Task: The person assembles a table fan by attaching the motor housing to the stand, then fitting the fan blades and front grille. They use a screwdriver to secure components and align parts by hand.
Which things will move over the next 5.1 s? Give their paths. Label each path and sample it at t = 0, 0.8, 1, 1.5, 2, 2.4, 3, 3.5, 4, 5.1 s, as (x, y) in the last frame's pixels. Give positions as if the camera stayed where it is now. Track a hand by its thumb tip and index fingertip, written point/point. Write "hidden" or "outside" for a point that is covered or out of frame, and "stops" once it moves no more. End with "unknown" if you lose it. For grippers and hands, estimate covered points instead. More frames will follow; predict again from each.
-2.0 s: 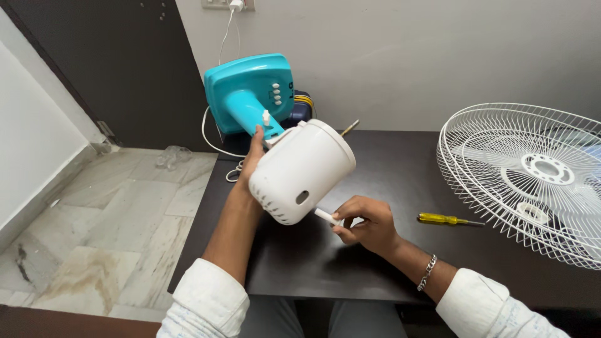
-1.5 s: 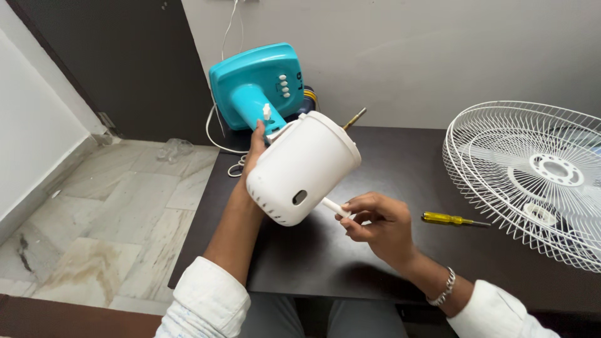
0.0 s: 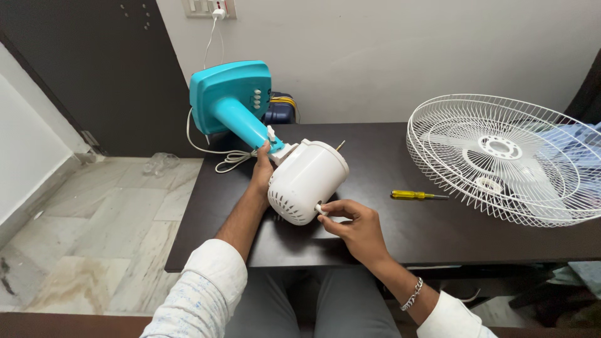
teal table fan body with white motor housing: (280, 152) (281, 158) (275, 156) (276, 155) (276, 156) (277, 155) (274, 153) (247, 143) (239, 138) (254, 145)
small white plastic oscillation knob pin: (321, 209) (321, 216) (318, 214) (317, 216) (317, 215) (318, 213) (314, 214) (299, 211) (275, 200) (298, 194)
left hand: (265, 142)/(292, 147) (268, 147)/(285, 147) (262, 145)/(280, 145) (263, 145)/(279, 144) (264, 145)/(281, 144) (263, 145)/(281, 145) (259, 143)/(280, 143) (226, 138)/(258, 130) (217, 140)/(249, 129) (234, 140)/(265, 133)
right hand: (323, 219)/(322, 208) (324, 226)/(324, 219) (323, 226)/(323, 218) (321, 225)/(320, 216) (322, 224)/(320, 214) (322, 223)/(321, 212) (318, 223)/(317, 214) (309, 221)/(306, 207) (284, 211)/(281, 198) (304, 206)/(300, 191)

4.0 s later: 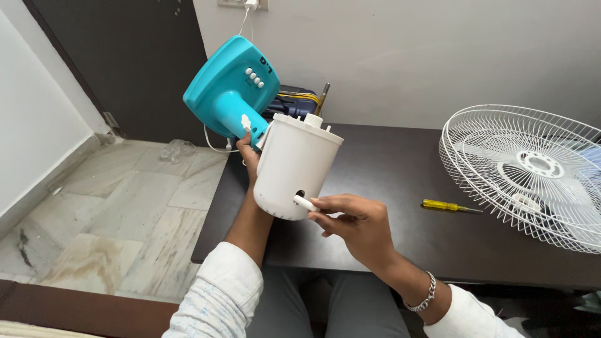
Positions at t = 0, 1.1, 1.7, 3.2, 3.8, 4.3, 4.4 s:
teal table fan body with white motor housing: (268, 133) (282, 142) (304, 153) (308, 156) stops
small white plastic oscillation knob pin: (306, 204) (330, 199) (343, 222) (349, 220) stops
left hand: (245, 133)/(278, 126) (263, 135)/(294, 131) (292, 142)/(309, 144) (296, 142)/(310, 146) stops
right hand: (315, 216)/(313, 202) (336, 212)/(333, 197) (346, 233)/(348, 219) (352, 231)/(353, 220) (351, 228)/(355, 219) (351, 234)/(356, 221) (350, 234)/(357, 223)

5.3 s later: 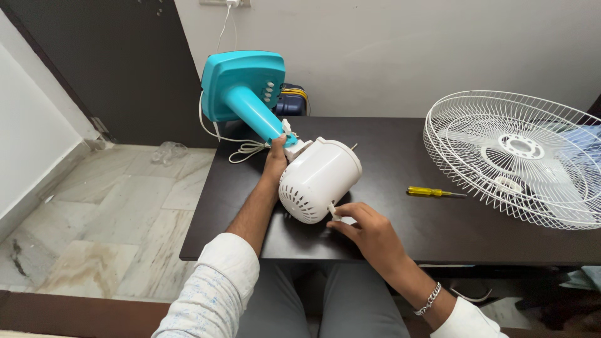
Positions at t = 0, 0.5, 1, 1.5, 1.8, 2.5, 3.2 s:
right hand: (331, 225)/(338, 211) (334, 219)/(331, 206) (336, 219)/(335, 202) (336, 216)/(339, 204) (336, 218)/(337, 208) (332, 220)/(342, 204) (332, 220)/(344, 198)

